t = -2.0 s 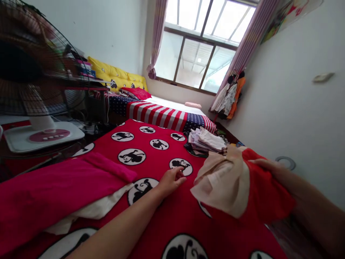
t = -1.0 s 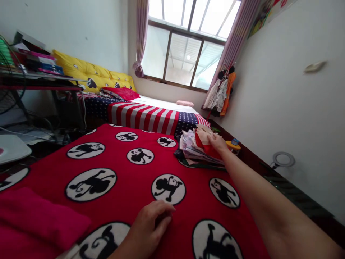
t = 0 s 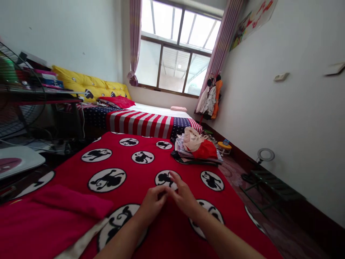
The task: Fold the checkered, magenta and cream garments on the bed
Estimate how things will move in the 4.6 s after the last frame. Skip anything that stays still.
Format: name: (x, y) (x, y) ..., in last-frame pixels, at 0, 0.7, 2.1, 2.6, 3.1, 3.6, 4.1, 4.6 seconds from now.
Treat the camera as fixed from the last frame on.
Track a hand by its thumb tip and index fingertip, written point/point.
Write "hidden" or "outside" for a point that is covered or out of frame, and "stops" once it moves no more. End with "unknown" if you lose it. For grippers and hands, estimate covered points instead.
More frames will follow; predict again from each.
magenta shirt: (49, 219) (49, 219) (6, 212) (139, 243) (152, 240) (152, 238) outside outside
left hand: (169, 194)/(175, 193) (168, 197)/(174, 197) (46, 138)/(53, 137) outside/(171, 222) outside/(48, 255) outside (102, 203)/(100, 194) outside/(91, 239)
right hand: (167, 187)/(168, 170) (168, 205)/(169, 193) (161, 214)/(158, 212) unknown

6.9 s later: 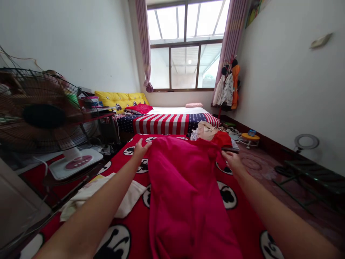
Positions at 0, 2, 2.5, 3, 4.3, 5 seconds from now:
magenta shirt: (186, 194) (183, 207) (191, 189) (191, 183) (190, 195) (185, 214)
left hand: (154, 143)/(151, 139) (166, 185)/(169, 183) (182, 173)/(177, 163) (182, 173)/(178, 163) (182, 171)/(177, 163) (139, 184)/(140, 186)
right hand: (220, 150)/(220, 152) (224, 171)/(226, 170) (231, 155)/(230, 151) (184, 152)/(183, 151) (210, 166)/(210, 165) (231, 196)/(232, 192)

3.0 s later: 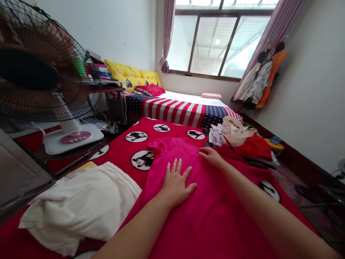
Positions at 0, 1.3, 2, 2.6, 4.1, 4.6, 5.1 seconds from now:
magenta shirt: (208, 201) (212, 232) outside outside (205, 209) (209, 211) (208, 214)
left hand: (198, 184)/(192, 167) (196, 181)/(190, 167) (136, 192)/(138, 193) (135, 205)/(133, 209) unknown
right hand: (201, 153)/(199, 151) (241, 185)/(239, 182) (277, 246)/(274, 236) (275, 246)/(273, 244) outside outside/(287, 246) outside

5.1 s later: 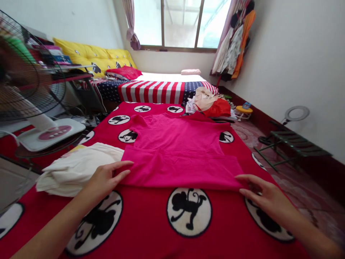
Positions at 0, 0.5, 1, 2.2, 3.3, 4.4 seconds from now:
magenta shirt: (180, 153) (179, 151) (179, 151) (179, 151) (179, 153) (170, 153)
left hand: (130, 171)/(132, 162) (163, 170)/(164, 156) unknown
right hand: (239, 188)/(237, 177) (188, 181)/(183, 163) (205, 165)/(200, 157) (212, 163)/(208, 154) (190, 172)/(190, 159) (181, 141)/(180, 134)

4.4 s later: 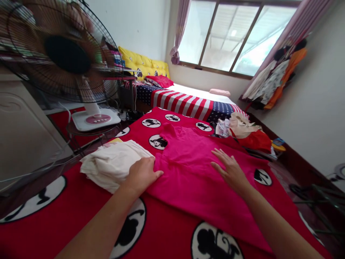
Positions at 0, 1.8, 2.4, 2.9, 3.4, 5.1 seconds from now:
magenta shirt: (202, 176) (227, 184) (222, 180) (220, 174) (225, 178) (218, 171)
left hand: (162, 172)/(155, 168) (210, 216)/(216, 203) (203, 203)/(201, 179) (204, 205)/(201, 178) (202, 204)/(202, 178) (206, 203)/(202, 179)
right hand: (212, 166)/(211, 156) (208, 140)/(212, 135) (203, 132)/(202, 128) (201, 134)/(202, 134) (206, 140)/(211, 143) (196, 128)/(197, 128)

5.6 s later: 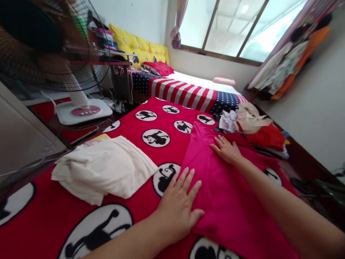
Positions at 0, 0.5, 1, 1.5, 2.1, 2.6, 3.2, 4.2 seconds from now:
magenta shirt: (229, 186) (229, 186) (231, 190) (229, 188) (215, 179) (217, 182) (207, 183) (214, 185)
left hand: (205, 213)/(203, 183) (208, 234)/(223, 218) (253, 246)/(264, 244) (258, 249)/(265, 225) (255, 237)/(259, 232) (246, 235)/(264, 225) (251, 248)/(262, 251) (232, 182)/(224, 181)
right hand: (212, 145)/(214, 137) (264, 223)/(257, 205) (284, 240)/(287, 240) (292, 243)/(291, 237) (265, 168)/(272, 173) (276, 153)/(275, 156) (209, 143)/(209, 140) (248, 256)/(244, 251)

